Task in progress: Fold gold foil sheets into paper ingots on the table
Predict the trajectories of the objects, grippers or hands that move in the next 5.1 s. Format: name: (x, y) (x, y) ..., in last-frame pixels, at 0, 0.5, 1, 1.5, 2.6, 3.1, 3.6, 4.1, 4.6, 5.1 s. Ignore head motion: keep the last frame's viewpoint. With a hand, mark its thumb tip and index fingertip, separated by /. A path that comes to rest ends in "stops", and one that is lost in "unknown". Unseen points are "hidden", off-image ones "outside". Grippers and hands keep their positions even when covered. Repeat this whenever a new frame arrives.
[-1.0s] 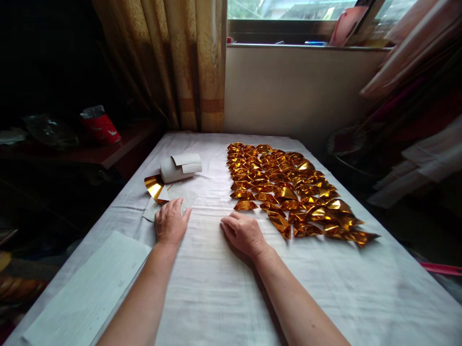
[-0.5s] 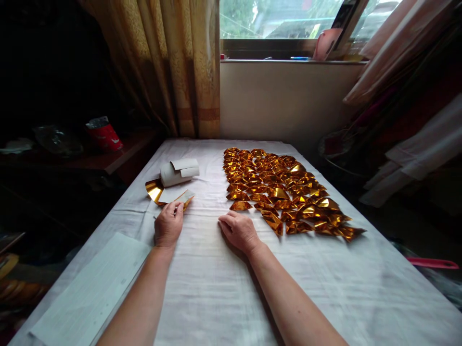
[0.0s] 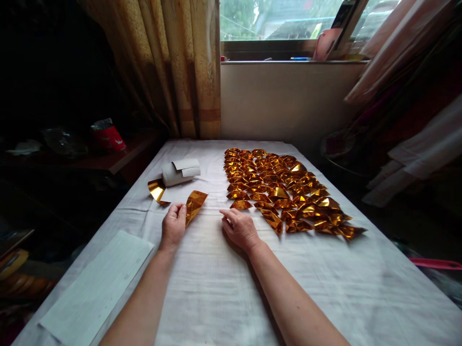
gold foil sheet with pale backing: (192, 208) (202, 215) (205, 221) (205, 225) (181, 210) (203, 222) (210, 231) stops
right hand: (225, 220)/(220, 211) (222, 229)/(217, 216) (224, 226)/(220, 229) (228, 225)/(223, 211) (225, 226)/(225, 204) (220, 236)/(216, 237) (226, 225)/(223, 228) (221, 224)/(221, 218) (223, 225)/(223, 214) (224, 226)/(223, 214)

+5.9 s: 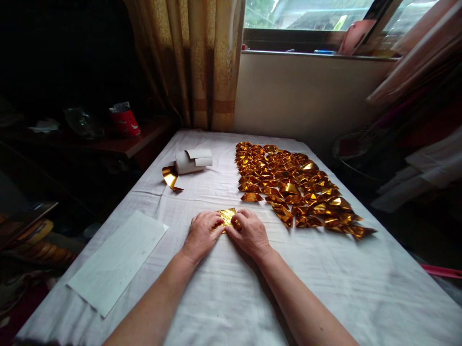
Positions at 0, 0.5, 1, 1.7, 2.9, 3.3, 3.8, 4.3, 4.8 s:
left hand: (222, 227)/(224, 223) (220, 230)/(224, 223) (208, 232)/(212, 222) (216, 234)/(218, 229) (209, 223)/(204, 228) (209, 222)/(202, 227) (209, 221)/(201, 226) (231, 242)/(233, 228) (219, 242)/(221, 226)
right hand: (227, 225)/(232, 225) (235, 227)/(234, 226) (237, 226)/(233, 227) (239, 226)/(234, 226) (234, 221)/(236, 224) (234, 219)/(238, 224) (235, 220)/(238, 223) stops

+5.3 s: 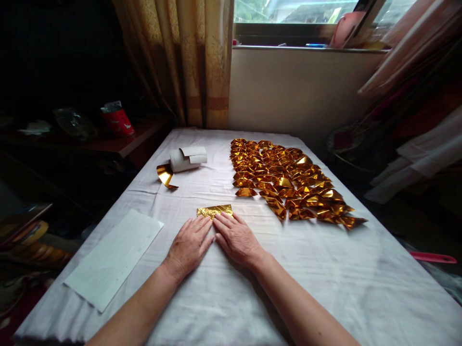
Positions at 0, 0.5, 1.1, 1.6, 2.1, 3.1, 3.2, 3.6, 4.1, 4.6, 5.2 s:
gold foil sheet with pale backing: (214, 211) (214, 214) (213, 215) (213, 215) (212, 216) (214, 216) (212, 212) (214, 209) (221, 218) (211, 229) (210, 225)
left hand: (212, 236)/(214, 222) (201, 238)/(204, 225) (197, 233)/(200, 224) (196, 233)/(200, 224) (196, 233)/(200, 224) (211, 234)/(211, 220) (214, 232)/(212, 216) (216, 219)/(215, 211) (210, 222)/(221, 218) (204, 247)/(210, 241) (199, 237)/(198, 239)
right hand: (216, 236)/(210, 221) (231, 234)/(228, 218) (222, 219)/(225, 209) (226, 220)/(225, 209) (228, 221)/(225, 212) (228, 221)/(224, 221) (224, 222)/(220, 222) (221, 228)/(214, 219) (233, 213)/(227, 211) (223, 238)/(221, 241) (226, 229)/(228, 232)

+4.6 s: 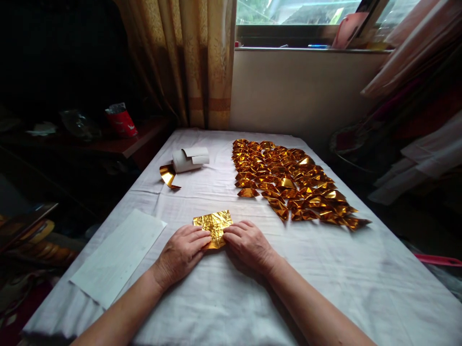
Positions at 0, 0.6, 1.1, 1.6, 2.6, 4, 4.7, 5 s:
gold foil sheet with pale backing: (214, 229) (213, 224) (214, 223) (213, 222) (212, 224) (222, 227) (224, 221) (224, 221)
left hand: (207, 247)/(213, 241) (202, 237)/(201, 238) (204, 239)/(216, 235) (203, 239)/(215, 233) (203, 259)/(207, 237) (208, 220)/(208, 213) (224, 243)/(226, 226) (224, 243)/(226, 226)
right hand: (226, 238)/(224, 241) (229, 229)/(230, 232) (230, 227)/(229, 220) (223, 245)/(215, 234) (231, 247)/(226, 228) (241, 217)/(234, 219) (245, 222)/(238, 208) (244, 233)/(234, 225)

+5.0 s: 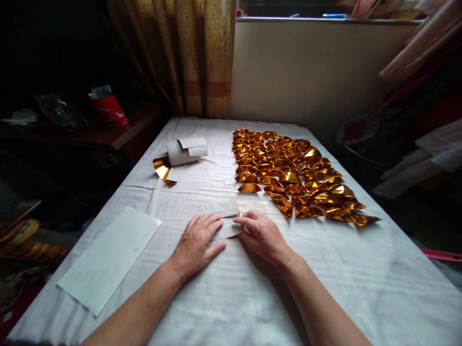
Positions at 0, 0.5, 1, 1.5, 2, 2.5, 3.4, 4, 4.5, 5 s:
left hand: (222, 242)/(224, 224) (217, 232)/(220, 230) (205, 219)/(207, 212) (206, 221)/(212, 213) (229, 248)/(230, 227) (226, 246)/(229, 226) (205, 245)/(211, 230) (210, 240)/(215, 233) (211, 236)/(213, 234) (212, 229)/(210, 232)
right hand: (243, 231)/(233, 222) (235, 222)/(233, 227) (236, 219)/(234, 222) (236, 218)/(235, 222) (236, 217)/(235, 222) (236, 217)/(234, 216) (236, 218)/(231, 218) (235, 224)/(224, 220) (223, 228)/(217, 227) (220, 230)/(216, 227)

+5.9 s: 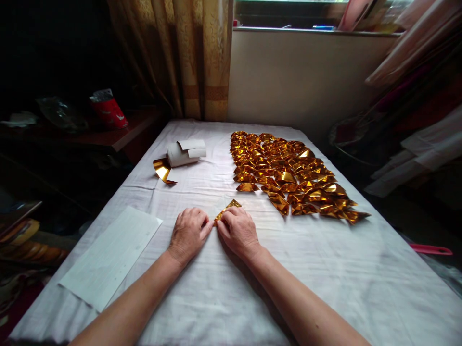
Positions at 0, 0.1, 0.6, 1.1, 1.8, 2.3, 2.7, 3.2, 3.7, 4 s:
gold foil sheet with pale backing: (224, 211) (224, 212) (223, 212) (225, 211) (227, 212) (226, 212) (220, 221) stops
left hand: (211, 222)/(206, 226) (211, 222)/(206, 226) (211, 222)/(207, 224) (213, 223)/(218, 222) (223, 227)/(215, 223) (215, 216)/(214, 222) (213, 226)/(212, 222) (221, 223)/(211, 219) (224, 224)/(212, 219) (225, 225)/(211, 218)
right hand: (219, 220)/(222, 224) (219, 220)/(222, 224) (217, 221)/(221, 222) (224, 221)/(222, 224) (237, 219)/(230, 215) (233, 215)/(227, 211) (231, 227)/(227, 227) (232, 224)/(230, 225) (231, 219)/(232, 222) (230, 220)/(233, 222)

